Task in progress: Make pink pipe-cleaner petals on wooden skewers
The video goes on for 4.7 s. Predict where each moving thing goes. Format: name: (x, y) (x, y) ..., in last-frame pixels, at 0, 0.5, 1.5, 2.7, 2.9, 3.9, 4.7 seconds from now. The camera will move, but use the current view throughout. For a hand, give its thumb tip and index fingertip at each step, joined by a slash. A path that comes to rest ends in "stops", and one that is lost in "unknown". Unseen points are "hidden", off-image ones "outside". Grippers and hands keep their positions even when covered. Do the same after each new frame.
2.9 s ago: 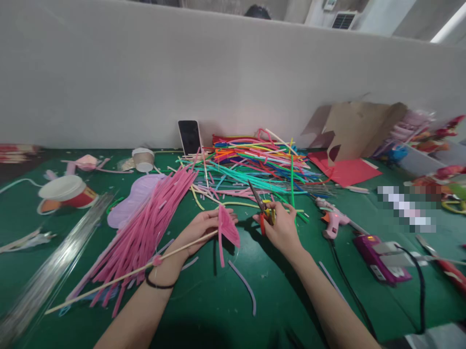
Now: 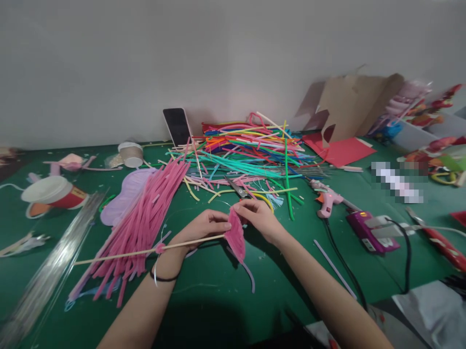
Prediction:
pink pipe-cleaner petal on wooden skewer: (234, 236) (235, 239) (236, 237) (231, 237) (231, 237) (215, 212) (217, 208)
left hand: (234, 228)/(236, 229) (234, 230)/(238, 230) (235, 229)/(236, 227) (225, 206)/(221, 210) (226, 206)/(222, 210) (198, 192)/(203, 195) (223, 210)/(223, 215)
right hand: (234, 208)/(232, 214) (234, 212)/(235, 215) (234, 208)/(233, 213) (230, 213)/(231, 218) (230, 214)/(232, 218) (229, 227)/(229, 229) (226, 222)/(227, 217)

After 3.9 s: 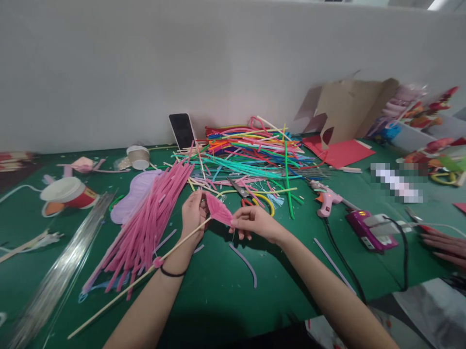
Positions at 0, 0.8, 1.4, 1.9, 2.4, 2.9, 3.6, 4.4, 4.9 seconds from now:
pink pipe-cleaner petal on wooden skewer: (218, 210) (220, 206) (220, 204) (217, 202) (218, 201) (215, 199) stops
pink hot glue gun: (326, 197) (326, 197) (326, 197) (326, 197) (326, 197) (326, 197) (330, 196) (335, 171) (375, 170)
left hand: (202, 191)/(207, 195) (226, 208)/(226, 213) (223, 205)/(222, 212) (219, 204)/(216, 209) (220, 202)/(215, 209) (218, 202)/(217, 206) (213, 198)/(212, 208) stops
right hand: (231, 223)/(231, 226) (229, 219)/(230, 215) (227, 216)/(231, 217) (233, 216)/(236, 223) (234, 212)/(232, 216) (254, 208)/(254, 215) (326, 197)/(336, 202) (309, 178)/(320, 184) (336, 173)/(347, 176)

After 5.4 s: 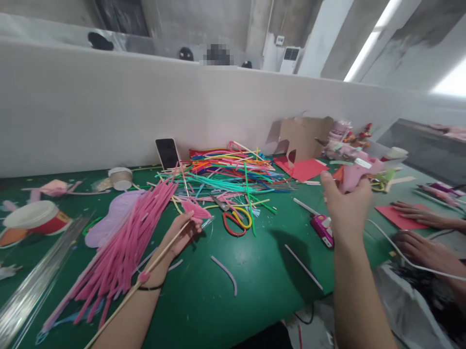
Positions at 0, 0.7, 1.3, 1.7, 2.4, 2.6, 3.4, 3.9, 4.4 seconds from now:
pink pipe-cleaner petal on wooden skewer: (195, 210) (195, 210) (194, 209) (209, 219) (207, 219) (206, 218) (205, 216) (203, 215) (202, 214)
pink hot glue gun: (285, 181) (246, 180) (244, 181) (235, 185) (260, 187) (245, 208) (262, 219) (295, 190) (302, 186)
left hand: (196, 214)/(193, 221) (196, 213)/(194, 220) (194, 213)/(194, 220) (207, 219)/(214, 219) (206, 220)/(208, 226) (206, 219)/(209, 221) (205, 218)/(211, 219) (204, 219)/(206, 219) (202, 216)/(204, 218)

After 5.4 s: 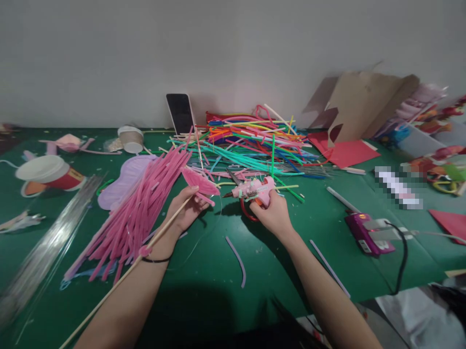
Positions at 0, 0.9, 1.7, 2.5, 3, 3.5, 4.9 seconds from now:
pink hot glue gun: (257, 189) (256, 189) (256, 190) (256, 189) (256, 188) (256, 189) (329, 199)
left hand: (200, 188)/(195, 199) (201, 189)/(196, 200) (202, 189)/(195, 200) (202, 190)/(196, 200) (202, 189)/(196, 201) (202, 190)/(196, 201) (208, 201)/(209, 192)
right hand: (253, 202)/(263, 205) (253, 202)/(263, 204) (253, 203)/(263, 205) (253, 203)/(263, 204) (253, 203)/(263, 204) (253, 203)/(263, 204) (224, 220)/(222, 214)

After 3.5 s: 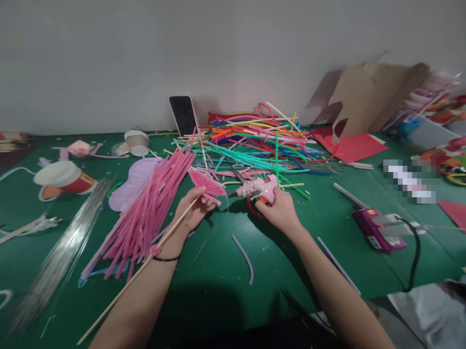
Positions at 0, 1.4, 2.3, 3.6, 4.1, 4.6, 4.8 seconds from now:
pink pipe-cleaner petal on wooden skewer: (206, 183) (211, 187) (213, 188) (215, 188) (216, 189) stops
pink hot glue gun: (261, 187) (328, 191) stops
left hand: (208, 189)/(203, 200) (214, 200)/(214, 191) (215, 201)/(216, 192) (217, 200)/(219, 193) (216, 195)/(220, 194) (217, 196)/(215, 197) (217, 197)/(214, 198)
right hand: (258, 201)/(268, 202) (230, 219)/(228, 213) (229, 216)/(230, 208) (226, 213)/(231, 214) (231, 209)/(228, 209) (233, 207)/(231, 206) (234, 206)/(231, 204)

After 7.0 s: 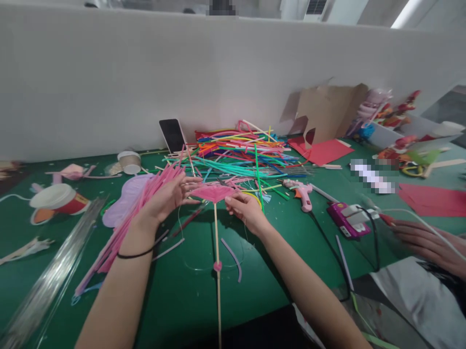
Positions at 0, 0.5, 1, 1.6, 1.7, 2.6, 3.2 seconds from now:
pink pipe-cleaner petal on wooden skewer: (214, 193) (206, 181) (198, 173) (197, 183) (197, 184) (199, 187) (200, 188)
left hand: (193, 179)/(204, 181) (213, 191)/(207, 192) (209, 179)/(207, 182) (211, 171)/(210, 179) (212, 171)/(210, 179) (214, 174)/(211, 180) (215, 175)/(212, 181)
right hand: (227, 200)/(228, 202) (214, 187)/(218, 191) (210, 171)/(214, 174) (210, 173)/(212, 176) (209, 173)/(212, 177) (211, 169)/(215, 178) (210, 170)/(218, 180)

